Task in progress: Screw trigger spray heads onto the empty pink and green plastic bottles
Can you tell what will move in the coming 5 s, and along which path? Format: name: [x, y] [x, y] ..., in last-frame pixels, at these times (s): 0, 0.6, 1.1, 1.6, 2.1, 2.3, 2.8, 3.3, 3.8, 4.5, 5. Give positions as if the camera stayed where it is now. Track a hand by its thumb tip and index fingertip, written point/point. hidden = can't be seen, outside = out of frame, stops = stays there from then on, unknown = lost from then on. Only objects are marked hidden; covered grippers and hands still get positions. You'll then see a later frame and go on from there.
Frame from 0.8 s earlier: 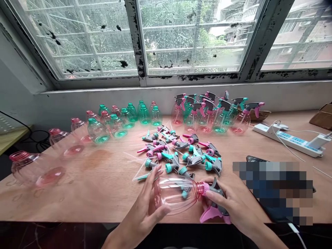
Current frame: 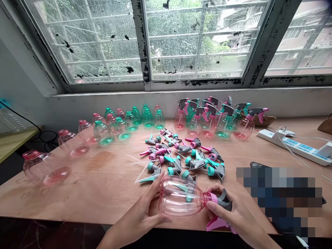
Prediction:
left hand: [168, 218]/[161, 172] [170, 224]/[162, 172] [168, 227]/[162, 174] [169, 227]/[162, 174] [169, 231]/[162, 174] [169, 229]/[162, 174] [169, 233]/[164, 175] [169, 232]/[165, 177] [168, 230]/[164, 175] [167, 221]/[163, 175] [168, 226]/[165, 176]

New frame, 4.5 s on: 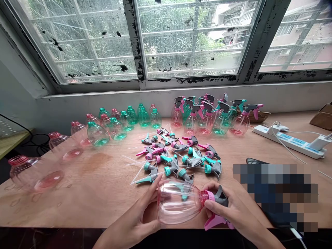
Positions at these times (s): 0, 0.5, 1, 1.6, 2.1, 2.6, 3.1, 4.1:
left hand: [163, 222]/[159, 176] [164, 227]/[161, 177] [164, 229]/[160, 177] [163, 223]/[159, 176] [163, 224]/[161, 177] [164, 225]/[160, 176] [164, 225]/[162, 177] [164, 233]/[161, 178]

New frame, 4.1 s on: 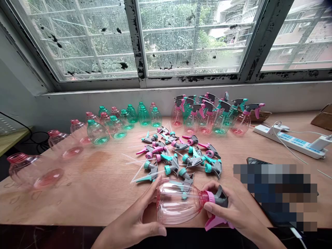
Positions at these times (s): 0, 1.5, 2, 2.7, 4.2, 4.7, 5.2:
left hand: [163, 231]/[161, 177] [165, 229]/[163, 178] [165, 231]/[161, 177] [162, 220]/[161, 176] [162, 220]/[161, 176] [163, 222]/[161, 176] [164, 224]/[162, 177]

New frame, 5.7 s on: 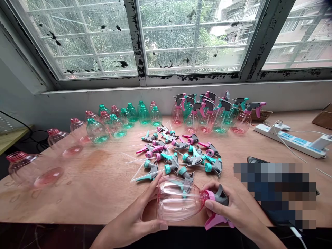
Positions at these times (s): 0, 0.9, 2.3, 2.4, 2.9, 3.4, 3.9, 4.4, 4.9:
left hand: [163, 224]/[161, 176] [164, 225]/[161, 174] [163, 219]/[160, 174] [163, 225]/[161, 175] [164, 223]/[160, 174] [163, 219]/[160, 174] [160, 212]/[160, 175] [161, 214]/[161, 175] [162, 217]/[161, 174]

